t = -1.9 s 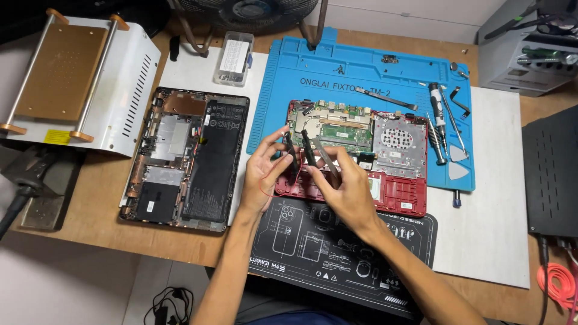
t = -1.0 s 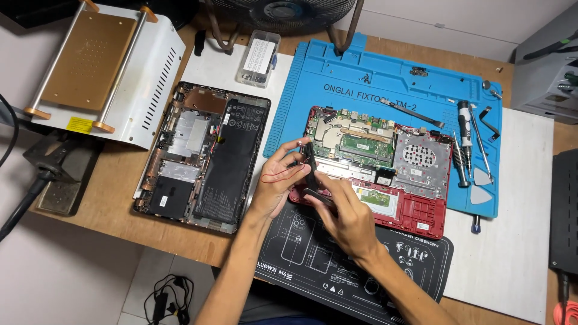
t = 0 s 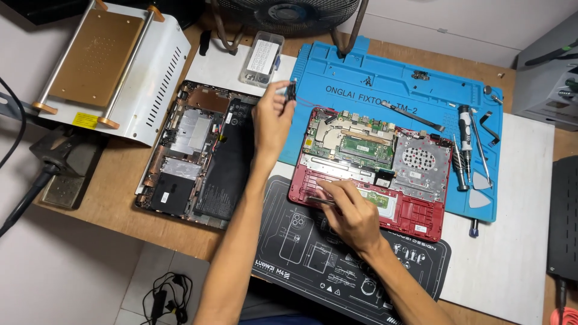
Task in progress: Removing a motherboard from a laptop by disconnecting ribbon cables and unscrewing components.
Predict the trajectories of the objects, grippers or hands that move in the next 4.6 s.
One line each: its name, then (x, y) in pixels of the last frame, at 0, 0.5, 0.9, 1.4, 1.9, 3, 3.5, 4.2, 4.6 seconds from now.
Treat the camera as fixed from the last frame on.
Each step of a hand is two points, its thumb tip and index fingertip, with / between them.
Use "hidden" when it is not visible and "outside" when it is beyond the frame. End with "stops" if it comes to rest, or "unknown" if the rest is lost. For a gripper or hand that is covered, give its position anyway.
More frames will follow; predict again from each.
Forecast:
black speaker assembly with red wires: (291, 91) (283, 62) (290, 73) stops
long metal tweezers: (320, 200) (309, 214) (310, 195) (519, 151) (514, 174) (513, 184) stops
short black and silver screwdriver: (458, 166) (458, 166) (458, 166) (458, 166) (458, 166) (458, 166) (460, 153) stops
left hand: (293, 104)/(289, 82) (283, 78)/(290, 57) (302, 92)/(310, 65) (323, 116)/(330, 117) stops
right hand: (322, 194)/(318, 187) (312, 203)/(312, 189) (320, 200)/(319, 188) (510, 165)/(519, 151) (511, 181)/(517, 172) (455, 162)/(466, 154) (452, 142)/(456, 145) (455, 145)/(457, 151) (452, 144)/(455, 151)

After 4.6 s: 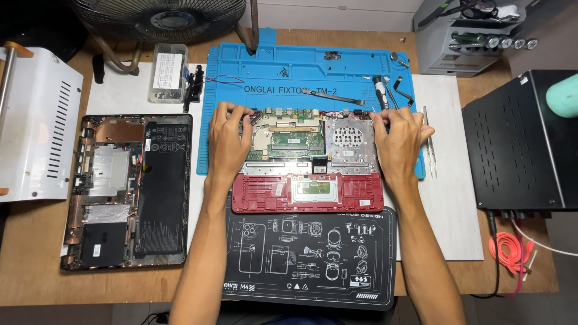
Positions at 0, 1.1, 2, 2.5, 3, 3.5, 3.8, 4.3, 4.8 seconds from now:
short black and silver screwdriver: (383, 124) (381, 124) (378, 124) (376, 123) (376, 123) (377, 126) (383, 128) (410, 130) (443, 127)
right hand: (374, 116)/(378, 122) (378, 119)/(381, 125) (373, 122)/(376, 119) (375, 123)/(377, 119) (376, 122)/(378, 119) (375, 126)/(378, 121) (375, 127)/(378, 124) (398, 123)/(391, 117) (450, 119)/(437, 126)

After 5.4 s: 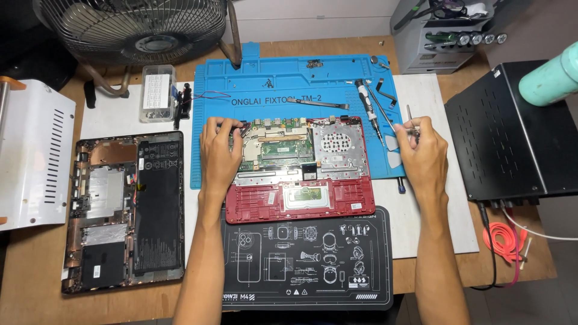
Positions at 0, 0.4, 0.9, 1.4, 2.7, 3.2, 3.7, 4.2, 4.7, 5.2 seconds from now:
thin metal pry tool: (382, 110) (382, 110) (382, 110) (382, 110) (382, 110) (388, 117) (384, 118) (386, 113) (327, 140) (329, 147)
short black and silver screwdriver: (413, 131) (406, 137) (402, 139) (401, 140) (402, 139) (402, 137) (404, 141) (411, 142) (361, 154) (367, 153)
left hand: (236, 132)/(241, 129) (236, 131)/(241, 128) (237, 132)/(242, 129) (237, 132)/(242, 129) (237, 131)/(241, 129) (237, 131)/(242, 128) (236, 132)/(241, 129) (237, 131)/(241, 129) (276, 137)/(278, 113) (302, 154)/(301, 153)
right hand: (401, 126)/(407, 130) (395, 132)/(399, 133) (396, 136)/(399, 125) (400, 142)/(403, 128) (400, 137)/(403, 136) (399, 139)/(404, 137) (390, 141)/(400, 131) (395, 134)/(399, 134) (347, 155)/(346, 149) (350, 147)/(350, 145)

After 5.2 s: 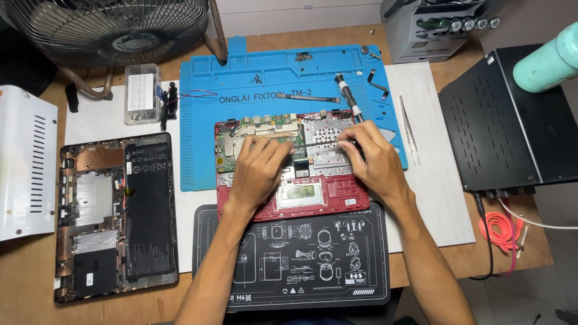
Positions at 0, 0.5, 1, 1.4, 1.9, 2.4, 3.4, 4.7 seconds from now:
thin metal pry tool: (314, 145) (325, 143) (308, 129) (312, 130) (313, 148) (351, 110) (390, 64) (390, 75)
short black and silver screwdriver: (359, 147) (371, 139) (390, 127) (372, 134) (353, 151) (374, 118) (404, 71) (398, 124)
left hand: (292, 151)/(292, 150) (294, 159)/(300, 162) (273, 146)/(275, 146) (275, 148)/(279, 147) (289, 160)/(300, 153) (293, 153)/(296, 142) (288, 150)/(289, 142) (285, 149)/(287, 144)
right hand: (341, 142)/(341, 139) (355, 130)/(356, 127) (383, 119)/(382, 117) (371, 132)/(368, 141) (337, 148)/(328, 143) (359, 123)/(353, 116) (399, 79)/(400, 82) (391, 123)/(394, 109)

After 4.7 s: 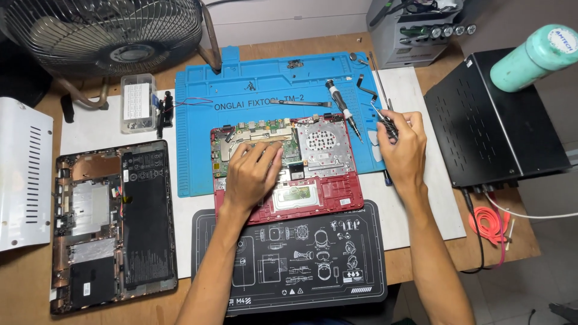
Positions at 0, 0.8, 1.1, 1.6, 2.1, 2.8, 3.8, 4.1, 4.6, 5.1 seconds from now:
long metal tweezers: (391, 107) (391, 107) (391, 107) (399, 129) (407, 111) (357, 104) (339, 113) (339, 114) (328, 120) (327, 127)
short black and silver screwdriver: (387, 125) (380, 136) (379, 143) stops
left hand: (280, 152)/(282, 148) (279, 152)/(281, 147) (279, 151)/(281, 148) (278, 149)/(279, 147) (235, 136)/(241, 135) (212, 136)/(218, 131) (222, 137)/(224, 134) (221, 137)/(225, 134) (221, 138)/(225, 134) (232, 134)/(234, 130)
right hand: (381, 125)/(383, 112) (379, 131)/(383, 122) (416, 120)/(413, 115) (396, 132)/(401, 121) (412, 118)/(411, 111) (359, 104)/(366, 97) (331, 114)/(342, 104) (331, 114)/(342, 105) (321, 123)/(324, 114) (321, 124)/(321, 124)

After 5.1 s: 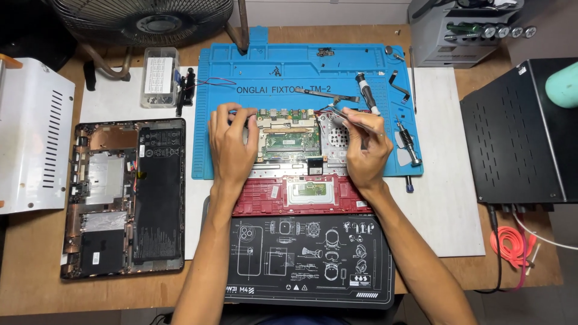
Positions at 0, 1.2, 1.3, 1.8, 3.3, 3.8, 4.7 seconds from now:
long metal tweezers: (356, 124) (358, 119) (358, 120) (369, 128) (327, 129) (326, 124) hidden
small power jack cable: (330, 107) (313, 108) (313, 107) (312, 106) (329, 111) stops
left hand: (253, 119)/(256, 116) (320, 113)/(317, 111) (319, 113)/(317, 112) (318, 114)/(315, 113) (213, 126)/(223, 122) (216, 146)/(229, 140) (229, 138)/(229, 136)
right hand: (349, 119)/(349, 120) (346, 122)/(352, 115) (345, 122)/(352, 116) (359, 121)/(358, 124) (333, 140)/(325, 137) (323, 140)/(321, 132) (323, 142)/(317, 132)

